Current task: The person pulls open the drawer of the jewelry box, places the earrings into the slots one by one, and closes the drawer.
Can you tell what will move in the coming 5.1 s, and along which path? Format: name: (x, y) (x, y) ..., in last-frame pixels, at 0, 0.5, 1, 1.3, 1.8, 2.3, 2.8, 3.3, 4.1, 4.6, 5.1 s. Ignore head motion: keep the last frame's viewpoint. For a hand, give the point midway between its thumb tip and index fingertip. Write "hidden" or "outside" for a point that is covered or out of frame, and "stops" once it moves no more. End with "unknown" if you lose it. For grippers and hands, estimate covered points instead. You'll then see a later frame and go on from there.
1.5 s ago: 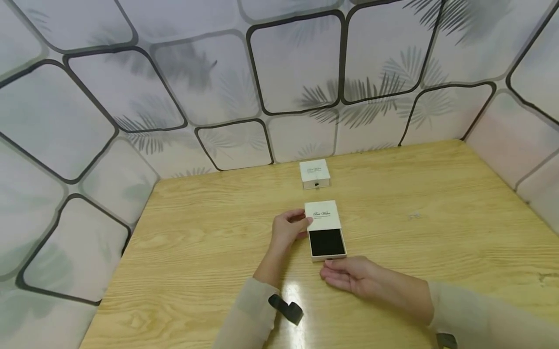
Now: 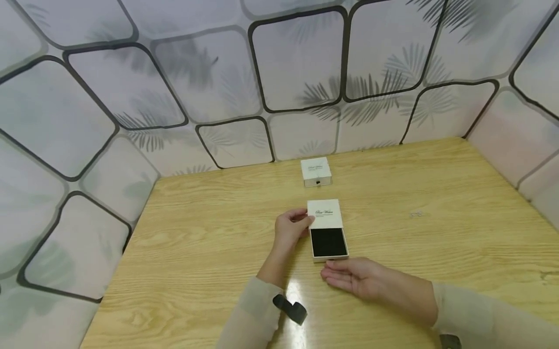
right hand: (326, 264) (329, 263) (328, 265) (329, 268) (343, 267) (353, 259) (362, 243) (376, 231) (399, 217) (413, 213) (411, 213)

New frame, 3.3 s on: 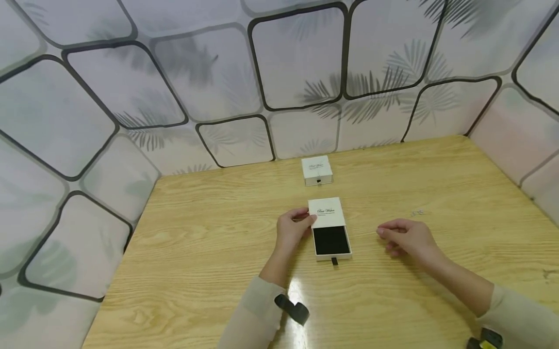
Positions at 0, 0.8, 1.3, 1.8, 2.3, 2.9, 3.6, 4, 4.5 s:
small silver earring: (414, 213) (414, 213) (414, 213) (414, 212) (411, 214) (410, 215) (406, 217) (399, 219) (392, 217)
right hand: (377, 230) (401, 216) (415, 211) (413, 212) (408, 215) (407, 216) (401, 219) (396, 219) (389, 217)

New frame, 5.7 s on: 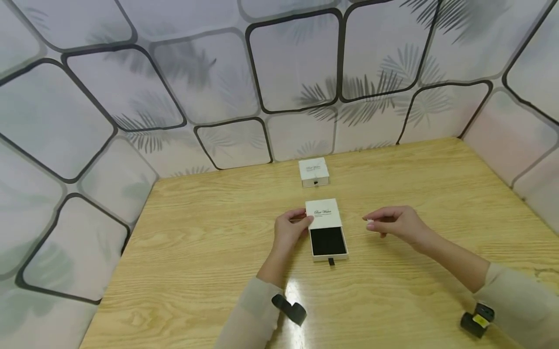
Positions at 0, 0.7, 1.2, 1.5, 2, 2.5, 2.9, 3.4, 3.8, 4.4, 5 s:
small silver earring: (370, 222) (352, 225) (336, 229) (328, 231) (320, 237) (319, 238) (319, 239) stops
right hand: (367, 222) (347, 227) (333, 231) (326, 234) (317, 240) stops

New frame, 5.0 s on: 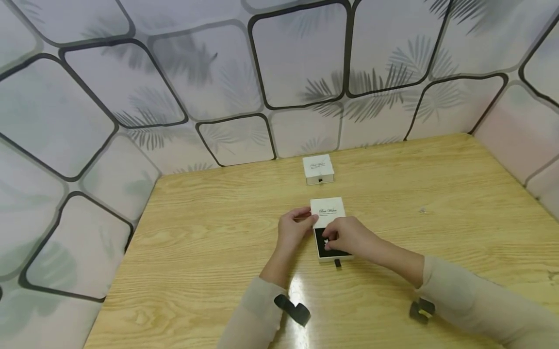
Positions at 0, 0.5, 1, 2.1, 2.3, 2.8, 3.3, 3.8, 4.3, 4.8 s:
right hand: (324, 243) (325, 243) (324, 243) (334, 234) (340, 232) (355, 222) (373, 207) (392, 199) (407, 195) (419, 196)

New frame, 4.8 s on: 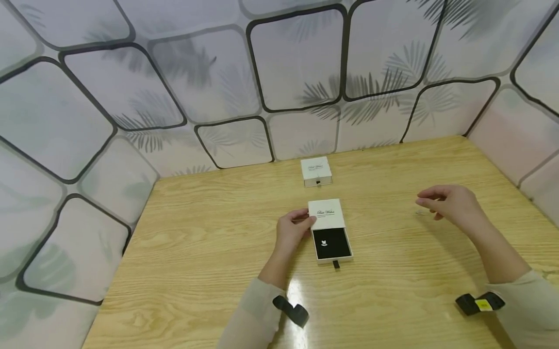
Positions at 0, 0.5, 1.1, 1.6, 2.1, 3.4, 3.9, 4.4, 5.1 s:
small silver earring: (419, 211) (419, 211) (419, 211) (417, 209) (413, 207) (394, 216) (386, 220) (371, 228) (355, 234)
right hand: (415, 197) (418, 203) (416, 209) (415, 208) (409, 208) (393, 216) (385, 221) (370, 229) (354, 235)

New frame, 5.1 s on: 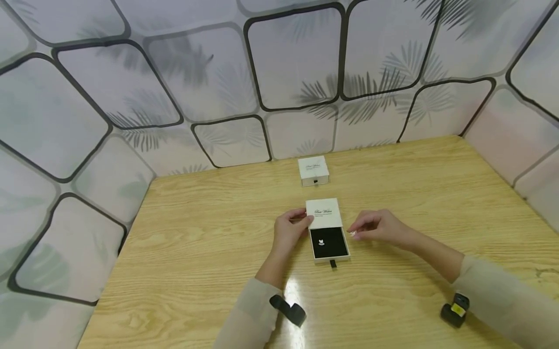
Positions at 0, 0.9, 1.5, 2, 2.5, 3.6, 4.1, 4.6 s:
small silver earring: (353, 234) (337, 238) stops
right hand: (352, 234) (335, 239) stops

